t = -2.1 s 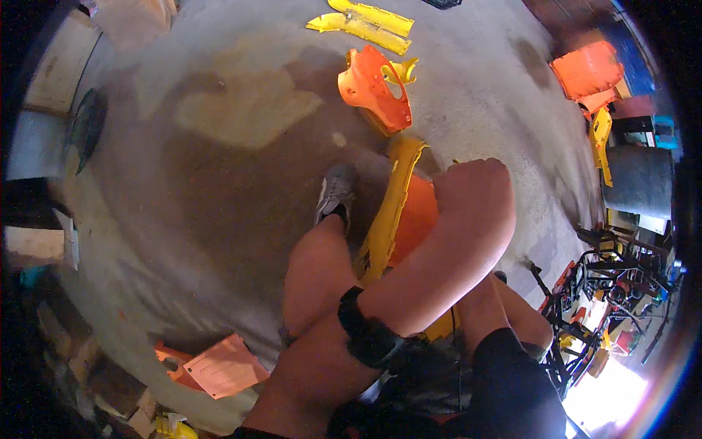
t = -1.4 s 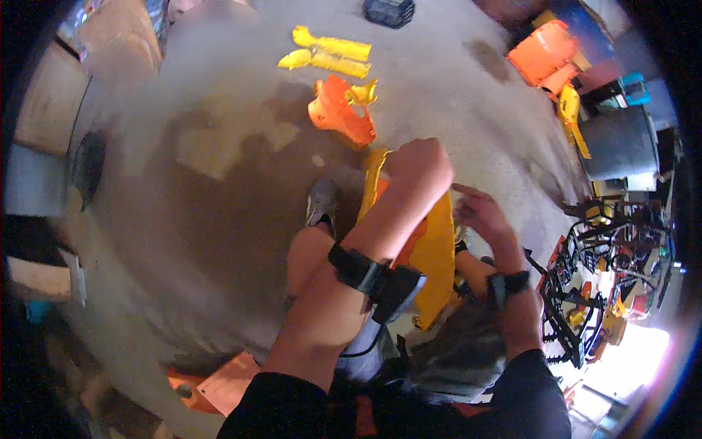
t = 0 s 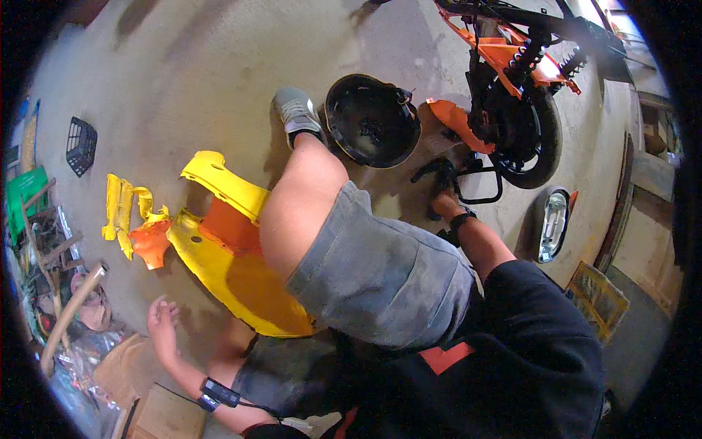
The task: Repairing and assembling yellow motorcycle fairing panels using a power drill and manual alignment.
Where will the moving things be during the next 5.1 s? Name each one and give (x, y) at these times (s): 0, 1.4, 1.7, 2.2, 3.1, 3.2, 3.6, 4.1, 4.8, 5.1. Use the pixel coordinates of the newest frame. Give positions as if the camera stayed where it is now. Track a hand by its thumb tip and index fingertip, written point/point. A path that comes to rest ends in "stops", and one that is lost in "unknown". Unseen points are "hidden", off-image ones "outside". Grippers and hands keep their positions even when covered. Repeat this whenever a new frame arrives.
yellow and orange fairing assembly: (233, 236) (233, 236) (233, 236) (233, 236) (234, 246) (228, 245) (216, 244) (221, 248) (223, 251) (225, 256)
black cordless power drill: (443, 181) (529, 253) (190, 328) (221, 292) (202, 243) (220, 241) (262, 212) (282, 185) (275, 188) (275, 182)
left hand: (162, 303)/(163, 296) (204, 284)/(206, 272) (154, 296)/(184, 271) (172, 265)/(179, 267) (137, 271)/(148, 265) (132, 277)/(143, 271) (128, 282)/(137, 273) (128, 282)/(138, 274) (136, 285)/(139, 276) (130, 287)/(140, 282)
right hand: (433, 198)/(447, 184) (528, 220)/(498, 223) (132, 307)/(155, 322) (160, 267)/(191, 294) (195, 253)/(197, 240) (215, 250)/(218, 238) (258, 220)/(259, 220) (279, 196)/(277, 195) (279, 205)/(279, 199) (278, 198)/(278, 193)

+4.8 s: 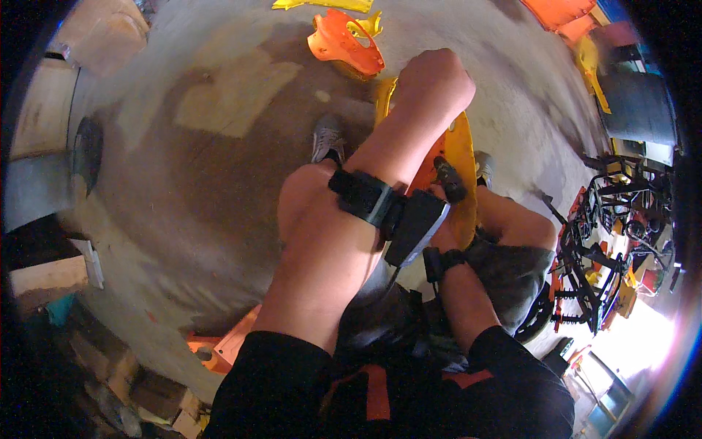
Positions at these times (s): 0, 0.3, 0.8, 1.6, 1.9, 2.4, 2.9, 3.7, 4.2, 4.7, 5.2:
left hand: (454, 77)/(443, 74) (459, 71)/(442, 75) (459, 72)/(442, 75) (462, 71)/(445, 74) (456, 70)/(438, 73) (461, 71)/(442, 74) (467, 77)/(453, 76) (468, 73)/(451, 76) unknown
right hand: (433, 186)/(434, 184) (440, 185)/(440, 183) (444, 185)/(442, 182) (447, 183)/(442, 181) (444, 179)/(439, 178) (444, 180)/(441, 180) (443, 185)/(449, 181) (447, 185)/(449, 182) (445, 183)/(447, 179) (446, 182)/(451, 178) (441, 181)/(445, 178)

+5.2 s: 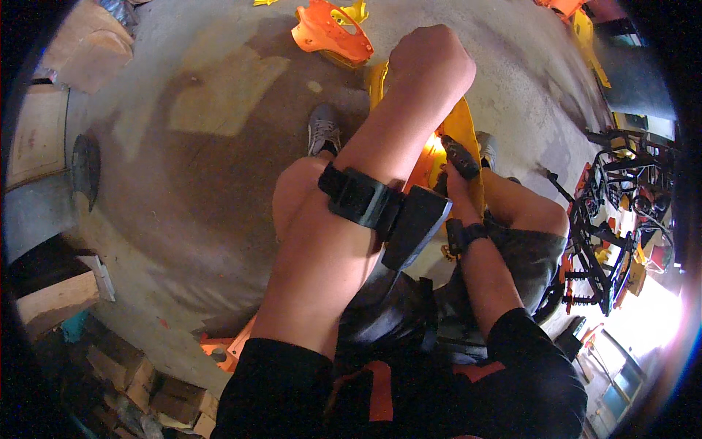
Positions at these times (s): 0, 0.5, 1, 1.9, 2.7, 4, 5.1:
left hand: (456, 52)/(439, 52) (460, 56)/(446, 53) (461, 52)/(443, 54) (465, 53)/(445, 55) (460, 52)/(441, 56) (471, 59)/(452, 61) (444, 55)/(427, 60)

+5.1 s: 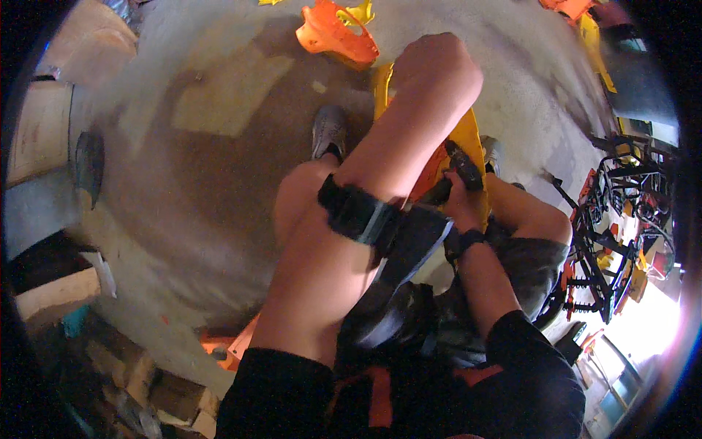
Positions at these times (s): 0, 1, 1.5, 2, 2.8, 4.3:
yellow and orange fairing assembly: (437, 165) (450, 164) (446, 166) (447, 165) (445, 166) (438, 148)
black cordless power drill: (461, 169) (475, 174) (470, 174) (472, 169) (470, 169) (629, 254)
left hand: (462, 61)/(444, 66) (478, 66)/(464, 68) (472, 67)/(458, 68) (479, 60)/(461, 68) (474, 68)/(460, 68) (450, 70)/(433, 75)
right hand: (451, 175)/(456, 165) (460, 178)/(462, 176) (457, 178)/(460, 173) (459, 174)/(461, 170) (459, 174)/(460, 171) (623, 275)/(617, 238)

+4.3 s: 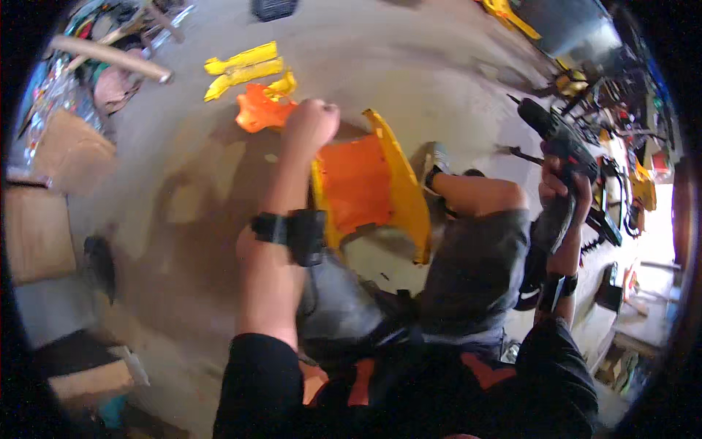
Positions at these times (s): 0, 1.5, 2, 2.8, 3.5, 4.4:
black cordless power drill: (564, 154) (447, 278) (442, 279) hidden hidden hidden
left hand: (327, 111)/(322, 120) (289, 137)/(286, 139) (304, 133)/(299, 137) (327, 141)/(321, 146) (337, 143)/(328, 146) (345, 118)/(337, 126)
right hand: (569, 175)/(544, 149) (444, 293)/(457, 279) (443, 288)/(445, 284) (464, 207)/(463, 203) (463, 209)/(464, 207) (459, 120)/(453, 125)

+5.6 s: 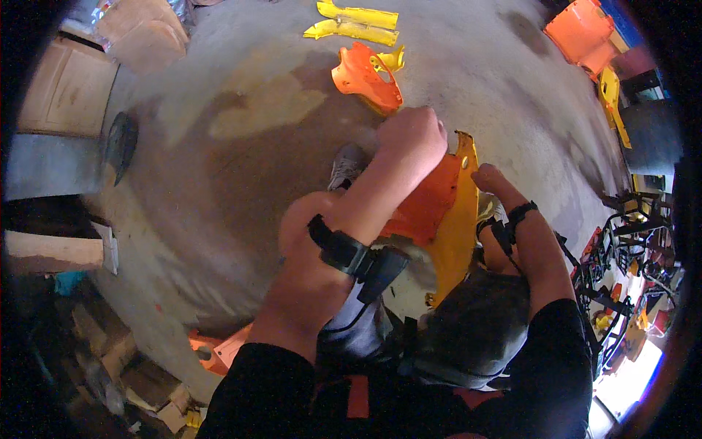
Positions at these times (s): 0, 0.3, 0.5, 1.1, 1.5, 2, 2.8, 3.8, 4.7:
yellow and orange fairing assembly: (430, 203) (430, 197) (429, 184) (448, 127) (435, 114) (456, 196) (455, 213) (452, 198) (479, 206)
left hand: (435, 124)/(426, 132) (427, 118)/(414, 124) (409, 122)/(396, 126) (426, 118)/(416, 121) (400, 95)/(387, 89) (447, 146)/(460, 122) (452, 159)/(452, 149) (435, 188)/(440, 168) (454, 198)/(447, 194)
right hand: (472, 177)/(480, 179) (480, 179)/(486, 181) (485, 185)/(488, 184) (517, 136)/(522, 137) (531, 101)/(539, 100) (552, 118)/(550, 110) (537, 113)/(537, 108) (484, 199)/(479, 199) (432, 206)/(431, 201)

